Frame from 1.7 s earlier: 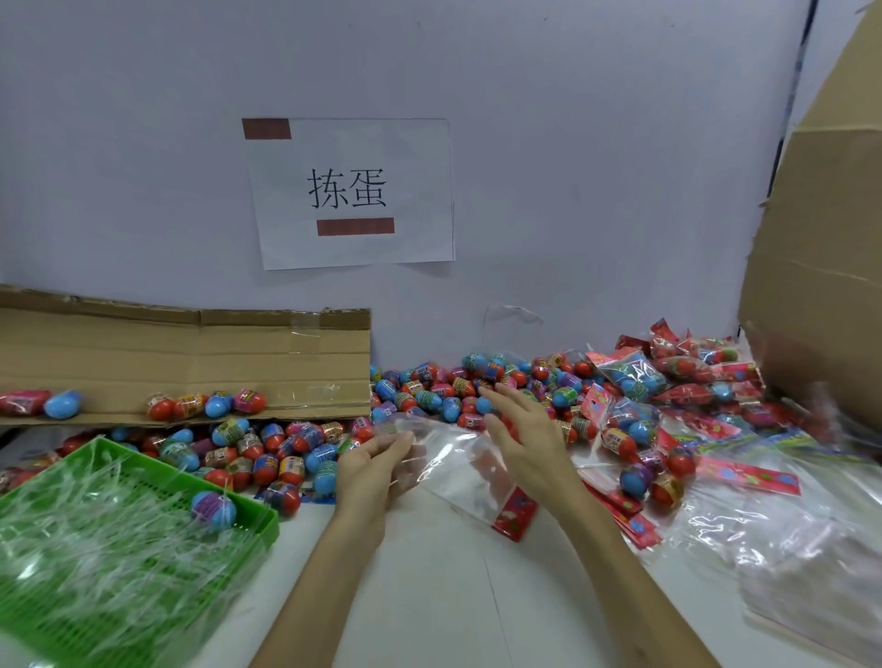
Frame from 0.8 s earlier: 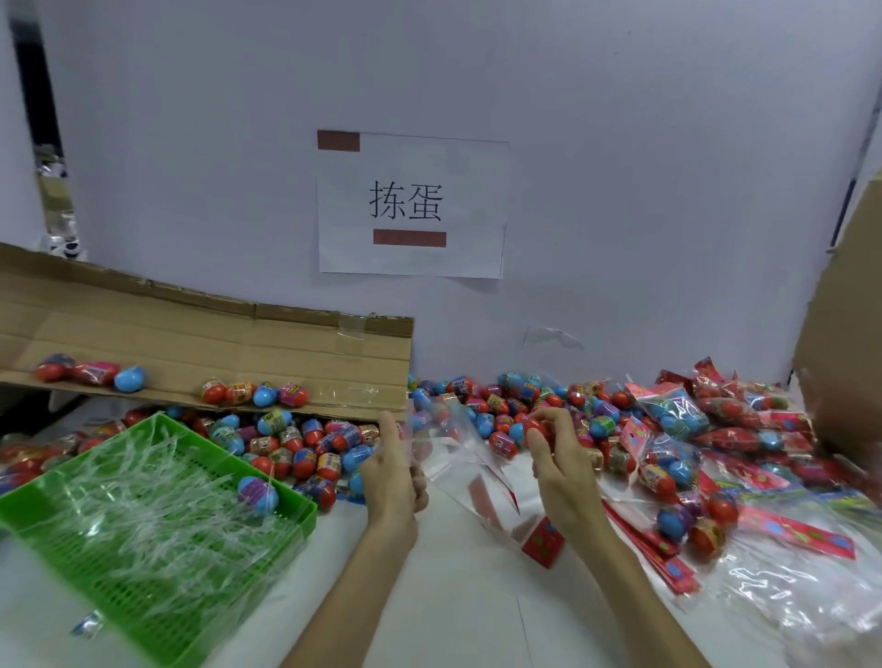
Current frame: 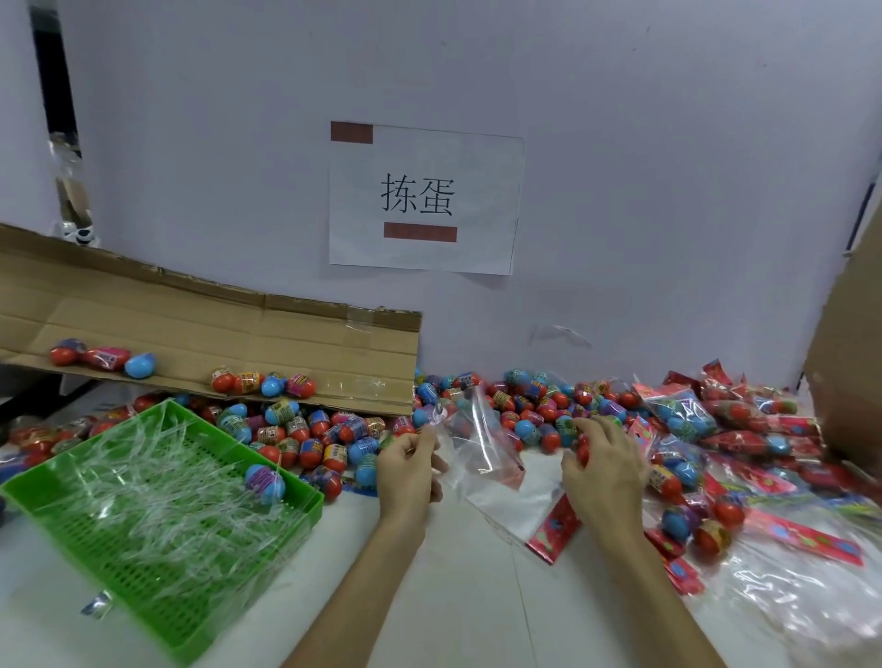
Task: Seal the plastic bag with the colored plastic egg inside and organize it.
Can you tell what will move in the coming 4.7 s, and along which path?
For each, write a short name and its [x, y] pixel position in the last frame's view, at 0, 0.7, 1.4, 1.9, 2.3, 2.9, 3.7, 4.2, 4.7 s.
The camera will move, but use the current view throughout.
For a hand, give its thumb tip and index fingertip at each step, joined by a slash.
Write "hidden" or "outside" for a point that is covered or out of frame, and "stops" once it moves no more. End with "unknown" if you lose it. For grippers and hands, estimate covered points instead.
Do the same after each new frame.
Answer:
clear bag with red header (egg pack): [473, 437] [437, 401] [442, 418] [436, 427] [427, 414] [451, 411] [437, 395] [405, 390] [400, 384]
empty clear bag with red header: hidden [532, 409] [504, 393] [556, 410] [554, 408] [554, 408] [554, 408] [554, 408] [519, 381]
red plastic egg with pink wrapper: [583, 449] [541, 445] [569, 441] [633, 434] [467, 472] [459, 439] [449, 422] [428, 425] [419, 418]
left hand: [425, 427]/[438, 451] [432, 422]/[419, 417] [440, 427]/[441, 430] [423, 422]/[428, 429] [415, 416]/[425, 424] [440, 414]/[451, 425] [450, 421]/[467, 427] [429, 416]/[438, 421] [419, 410]/[437, 418]
right hand: [568, 451]/[576, 420] [524, 453]/[531, 447] [540, 421]/[536, 424] [614, 407]/[639, 409] [446, 481]/[464, 461] [465, 452]/[471, 440] [468, 463]/[456, 428] [509, 451]/[518, 411] [461, 430]/[483, 406]

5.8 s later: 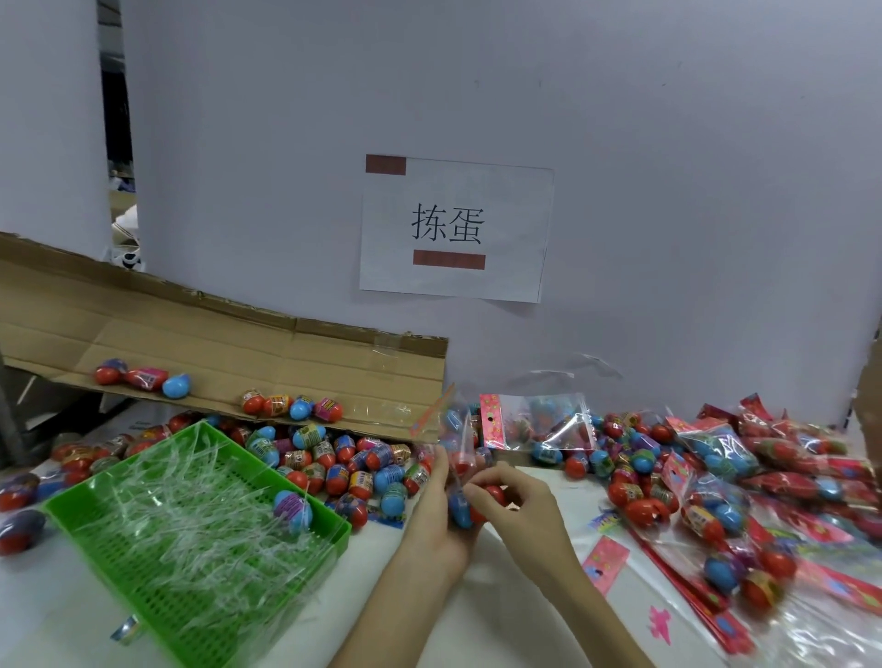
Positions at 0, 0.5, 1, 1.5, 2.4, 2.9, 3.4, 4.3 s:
clear bag with red header (egg pack): [448, 434] [443, 431] [459, 433] [468, 430] [470, 448] [463, 451] [453, 454] [462, 454]
blue plastic egg: [462, 507] [471, 478] [494, 447] [502, 448] [473, 464] [466, 460] [443, 455] [454, 455]
red plastic egg: [491, 497] [496, 495] [521, 483] [538, 476] [498, 475] [490, 464] [472, 461] [488, 471]
left hand: [450, 442]/[488, 461] [437, 441]/[476, 454] [487, 447]/[512, 456] [491, 445]/[508, 462] [462, 450]/[496, 456] [457, 431]/[513, 453] [464, 458]/[496, 460] [487, 467]/[520, 479]
right hand: [464, 494]/[465, 494] [471, 494]/[472, 465] [490, 467]/[504, 458] [507, 459]/[511, 438] [478, 487]/[496, 465] [491, 473]/[497, 467] [512, 475]/[484, 448] [491, 496]/[484, 487]

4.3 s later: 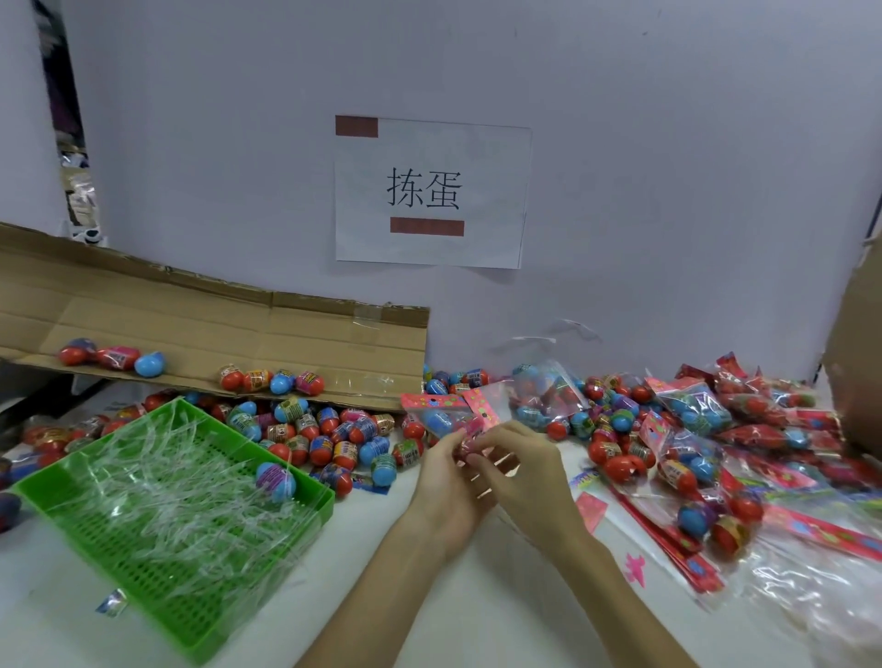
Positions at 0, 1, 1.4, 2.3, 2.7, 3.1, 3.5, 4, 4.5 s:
clear bag with red header (egg pack): [444, 420] [432, 418] [430, 416] [455, 422] [513, 401] [500, 446] [487, 455] [477, 468] [469, 452]
red plastic egg with pink wrapper: hidden hidden hidden hidden hidden [501, 474] [508, 471] [494, 482] [486, 458]
blue plastic egg: [436, 421] hidden hidden [443, 433] [494, 390] [471, 443] [481, 462] [462, 470] [452, 463]
red plastic egg: [470, 435] [445, 421] [432, 423] [465, 436] [519, 398] [498, 410] [475, 422] [470, 442] [457, 429]
red plastic egg with purple wrapper: hidden [565, 408] [460, 435] hidden hidden [524, 449] [511, 438] [503, 451] [488, 428]
left hand: [469, 432]/[501, 441] [450, 440]/[474, 441] [448, 429]/[491, 436] [487, 447]/[519, 458] [479, 407]/[485, 414] [504, 431]/[485, 390] [492, 425]/[483, 418] [470, 425]/[473, 422] [448, 413]/[453, 409]
right hand: [474, 459]/[466, 451] [548, 404]/[549, 409] [466, 447]/[471, 437] [490, 439]/[471, 413] [546, 409]/[529, 390] [534, 433]/[506, 435] [508, 431]/[505, 424] [497, 435]/[501, 436] [478, 436]/[491, 407]

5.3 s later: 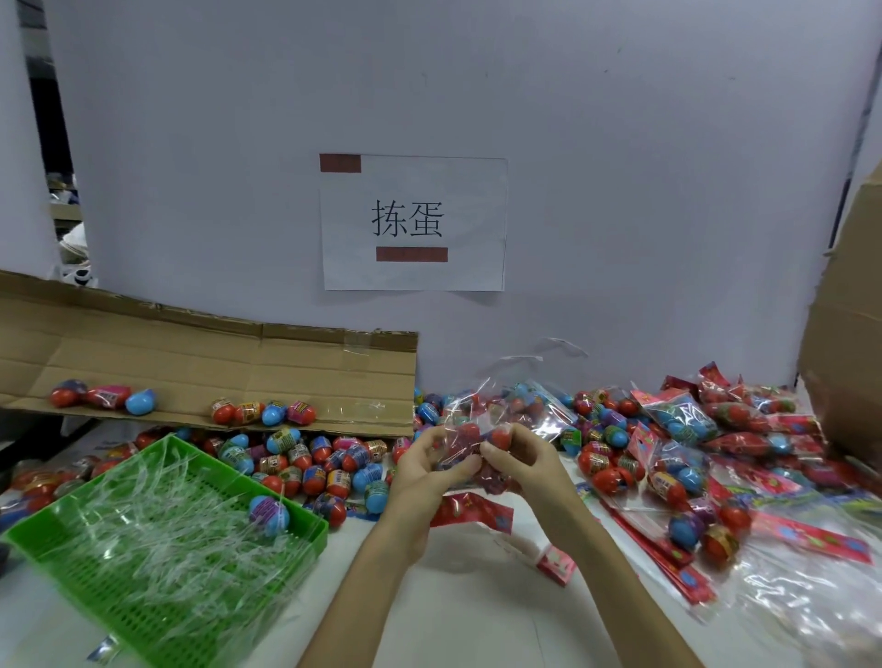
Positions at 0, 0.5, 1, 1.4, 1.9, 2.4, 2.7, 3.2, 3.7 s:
clear bag with red header (egg pack): [473, 471] [489, 486] [477, 479] [466, 483] [451, 472] [498, 473] [490, 484] [463, 492] [467, 499]
red plastic egg with pink wrapper: [492, 478] [508, 488] [498, 482] [486, 488] [482, 487] [479, 486] [470, 501] [441, 504] [446, 509]
blue plastic egg: [460, 490] [470, 493] [462, 486] [448, 489] [482, 489] [516, 488] [508, 500] [481, 509] [483, 513]
red plastic egg: [466, 438] [469, 456] [462, 447] [455, 455] [483, 456] [511, 458] [502, 466] [476, 472] [481, 480]
red plastic egg with purple wrapper: [499, 439] [501, 451] [493, 449] [483, 454] [456, 443] [479, 456] [469, 464] [444, 470] [452, 475]
left hand: [482, 459]/[463, 431] [492, 475]/[478, 438] [484, 462]/[465, 429] [451, 428]/[458, 431] [446, 426]/[442, 416] [451, 432]/[451, 422] [453, 427]/[468, 429] [422, 431]/[433, 425] [430, 434]/[442, 425]
right hand: [479, 442]/[479, 441] [491, 454]/[492, 454] [494, 426]/[483, 428] [500, 432]/[482, 428] [469, 435]/[476, 433] [513, 421]/[505, 425] [502, 423]/[493, 432] [482, 435]/[476, 441] [495, 439]/[510, 429]

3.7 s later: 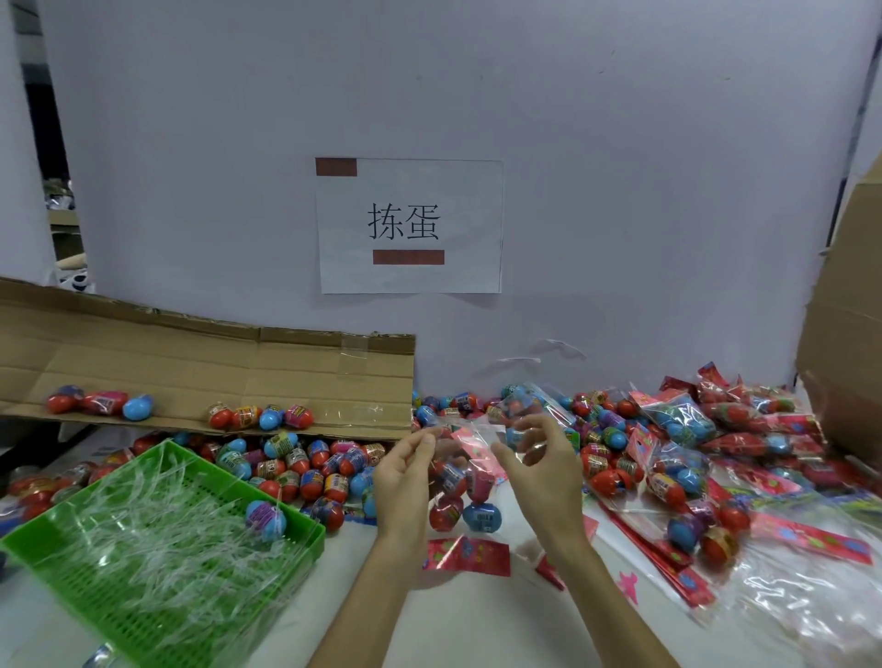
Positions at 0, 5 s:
clear bag with red header (egg pack): [464, 503] [461, 527]
red plastic egg with pink wrapper: [444, 512] [439, 536]
blue plastic egg: [481, 516] [476, 538]
red plastic egg: [478, 483] [470, 504]
red plastic egg with purple wrapper: [449, 478] [445, 501]
left hand: [428, 437]/[440, 428] [423, 461]/[435, 456]
right hand: [493, 442]/[507, 432] [540, 391]/[536, 377]

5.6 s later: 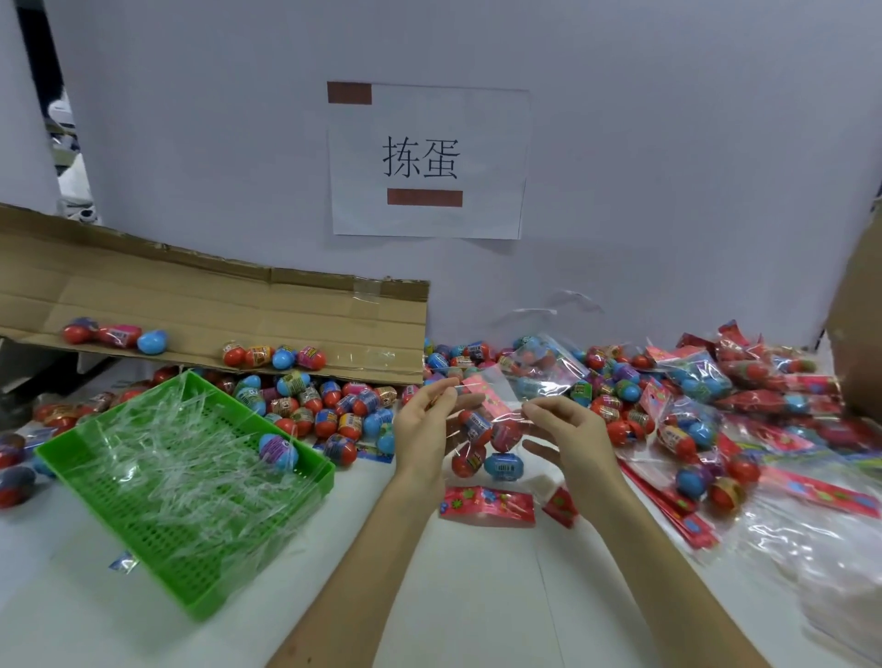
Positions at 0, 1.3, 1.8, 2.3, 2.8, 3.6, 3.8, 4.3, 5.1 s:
clear bag with red header (egg pack): [487, 459] [510, 429] [523, 438] [530, 443] [533, 431] [520, 416] [503, 403] [505, 417] [498, 411]
red plastic egg with pink wrapper: [467, 460] [492, 442] [505, 451] [509, 450] [513, 444] [497, 429] [484, 416] [487, 432] [484, 424]
blue plastic egg: [503, 467] [531, 444] [540, 450] [547, 455] [554, 446] [536, 427] [519, 411] [519, 426] [507, 417]
red plastic egg: [506, 434] [529, 412] hidden hidden hidden [531, 397] [511, 381] [515, 397] [514, 389]
red plastic egg with purple wrapper: [475, 427] [498, 406] [503, 407] [508, 409] [514, 410] [497, 394] [483, 385] [486, 400] [482, 392]
left hand: [450, 389]/[457, 380] [486, 388]/[499, 375] [495, 394]/[499, 399] [518, 408]/[510, 417] [524, 431]/[508, 406] [506, 414]/[499, 391] [490, 408]/[478, 381] [491, 423]/[488, 370] [491, 407]/[489, 384]
right hand: [523, 409]/[521, 410] [529, 404]/[518, 383] [547, 413]/[563, 416] [558, 414]/[571, 423] [546, 390]/[552, 412] [558, 377]/[531, 371] [533, 387]/[522, 395] [539, 393]/[534, 399] [541, 393]/[526, 402]

